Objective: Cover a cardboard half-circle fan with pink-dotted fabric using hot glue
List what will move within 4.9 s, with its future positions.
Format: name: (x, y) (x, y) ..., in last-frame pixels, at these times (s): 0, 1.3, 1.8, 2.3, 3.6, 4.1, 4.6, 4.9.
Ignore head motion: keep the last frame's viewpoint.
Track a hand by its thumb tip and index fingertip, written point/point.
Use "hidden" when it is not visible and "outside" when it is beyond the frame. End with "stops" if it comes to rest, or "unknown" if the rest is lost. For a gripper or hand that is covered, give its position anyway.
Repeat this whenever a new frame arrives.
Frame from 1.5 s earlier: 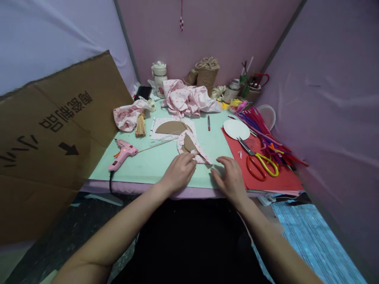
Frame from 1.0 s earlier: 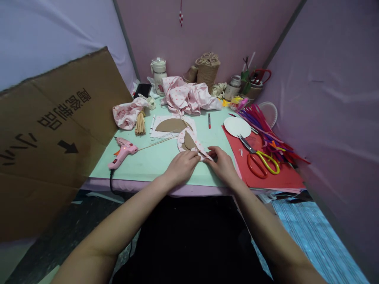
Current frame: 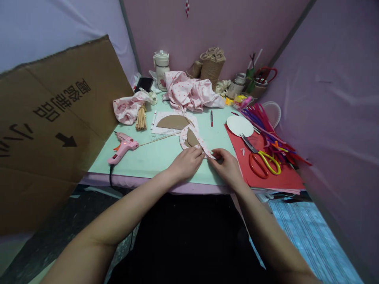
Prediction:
left hand: (203, 160)/(203, 158) (204, 158)/(206, 157) (204, 159)/(208, 155) (205, 161)/(208, 156) (206, 163)/(209, 155) (205, 156)/(208, 154) (214, 153)/(212, 154) (216, 153)/(212, 154)
right hand: (210, 157)/(212, 152) (210, 153)/(211, 157) (212, 149)/(212, 149) (217, 157)/(221, 151) (218, 156)/(217, 159) (253, 165)/(256, 163) (251, 165)/(257, 164) (258, 163)/(261, 161)

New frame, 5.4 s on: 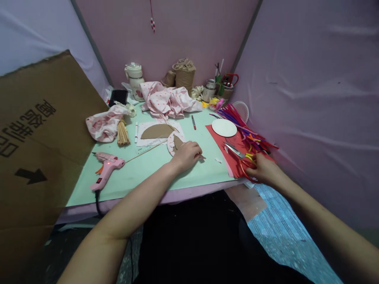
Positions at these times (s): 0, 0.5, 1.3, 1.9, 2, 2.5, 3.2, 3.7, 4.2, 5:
scissors with red and yellow handles: (245, 159) (228, 188) (225, 193) (244, 159) (243, 156) (237, 150) stops
left hand: (200, 154)/(201, 156) (203, 153)/(202, 155) (197, 156)/(199, 159) (196, 156)/(193, 158) (195, 156)/(192, 158) (194, 156)/(193, 158) (190, 156)/(192, 148) (191, 157)/(195, 152) (192, 156)/(194, 152) (191, 158)/(192, 154)
right hand: (245, 169)/(250, 164) (224, 191)/(230, 191) (223, 200)/(224, 197) (239, 163)/(247, 163) (238, 160)/(246, 160) (237, 155)/(241, 150) (198, 156)/(194, 153) (196, 157)/(190, 156) (192, 163)/(188, 156) (193, 166)/(188, 160)

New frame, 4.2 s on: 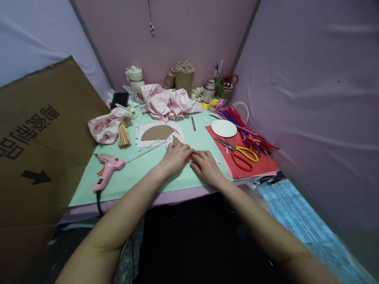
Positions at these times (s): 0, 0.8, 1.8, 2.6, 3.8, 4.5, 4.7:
cardboard half-circle edged with folded pink-dotted fabric: (178, 143) (178, 142) (178, 143) (179, 145) (187, 152) (185, 147) (184, 146)
thin wooden skewer: (143, 153) (143, 153) (143, 153) (143, 153) (148, 152) (216, 124) (219, 152)
left hand: (192, 157)/(194, 153) (191, 159)/(191, 155) (191, 160)/(192, 154) (191, 160)/(193, 155) (197, 158)/(199, 154) stops
right hand: (191, 164)/(188, 157) (192, 167)/(188, 161) (195, 162)/(191, 159) (205, 155)/(200, 153) (160, 144)/(157, 146) (211, 129)/(213, 124) (223, 154)/(224, 156)

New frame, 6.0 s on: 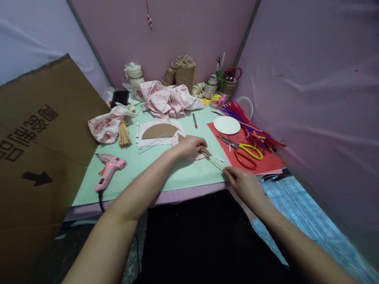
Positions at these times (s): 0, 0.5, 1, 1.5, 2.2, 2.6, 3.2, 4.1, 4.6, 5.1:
scissors with red and yellow handles: (239, 148) (239, 148) (239, 148) (239, 148) (241, 147) (255, 160) (232, 155) (227, 153) (227, 153) (231, 151)
thin wooden skewer: (218, 165) (220, 162) (219, 170) (220, 132) (214, 130) stops
left hand: (202, 146)/(205, 148) (162, 149)/(162, 140) (118, 166)/(103, 160) (175, 165)/(175, 158) (201, 156)/(205, 155) (204, 152)/(208, 153) (205, 152)/(210, 152) stops
right hand: (225, 172)/(224, 173) (227, 170)/(225, 172) (229, 176)/(227, 178) (230, 137)/(228, 140) (242, 156)/(247, 153) (261, 166)/(264, 161) (249, 154)/(249, 157) (241, 154)/(244, 155) (246, 152)/(245, 156) unknown

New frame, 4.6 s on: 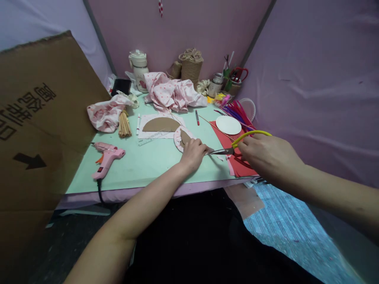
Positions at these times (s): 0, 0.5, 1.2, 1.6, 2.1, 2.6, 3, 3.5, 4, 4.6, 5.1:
pink hot glue gun: (109, 154) (109, 154) (109, 154) (109, 154) (109, 154) (109, 154) (109, 154) (108, 155) (215, 164) (243, 175) (238, 173)
left hand: (207, 150)/(210, 151) (208, 152)/(210, 153) (205, 151)/(207, 153) (204, 153)/(204, 153) (205, 153)/(203, 153) (205, 153)/(203, 152) (203, 153)/(205, 150) (109, 167)/(97, 167) (204, 181)/(204, 179) (205, 150)/(206, 151) (207, 151)/(208, 152)

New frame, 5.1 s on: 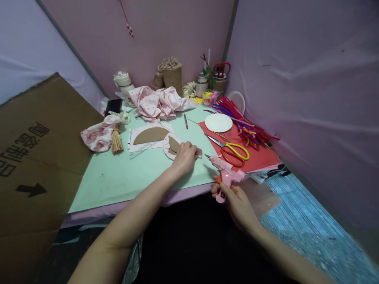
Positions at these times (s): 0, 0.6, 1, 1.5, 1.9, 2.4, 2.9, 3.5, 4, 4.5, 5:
pink hot glue gun: (226, 174) (218, 166) (216, 163) (217, 164) (217, 164) (218, 164) (224, 166) (203, 160) (111, 174) (106, 176) (106, 176)
left hand: (197, 154)/(198, 155) (194, 156)/(195, 159) (193, 157)/(195, 159) (193, 157)/(194, 159) (194, 157)/(194, 160) (193, 157)/(195, 158) (196, 157)/(198, 158) (195, 178)/(193, 168) (107, 188)/(109, 186) (183, 166)/(187, 163) (191, 162)/(194, 161)
right hand: (220, 181)/(212, 186) (212, 169)/(212, 185) (211, 167)/(211, 180) (211, 168)/(213, 183) (212, 169)/(213, 184) (212, 170)/(216, 181) (216, 173)/(217, 183) (201, 168)/(189, 167) (199, 167)/(197, 164) (198, 154)/(199, 154) (198, 152)/(198, 153)

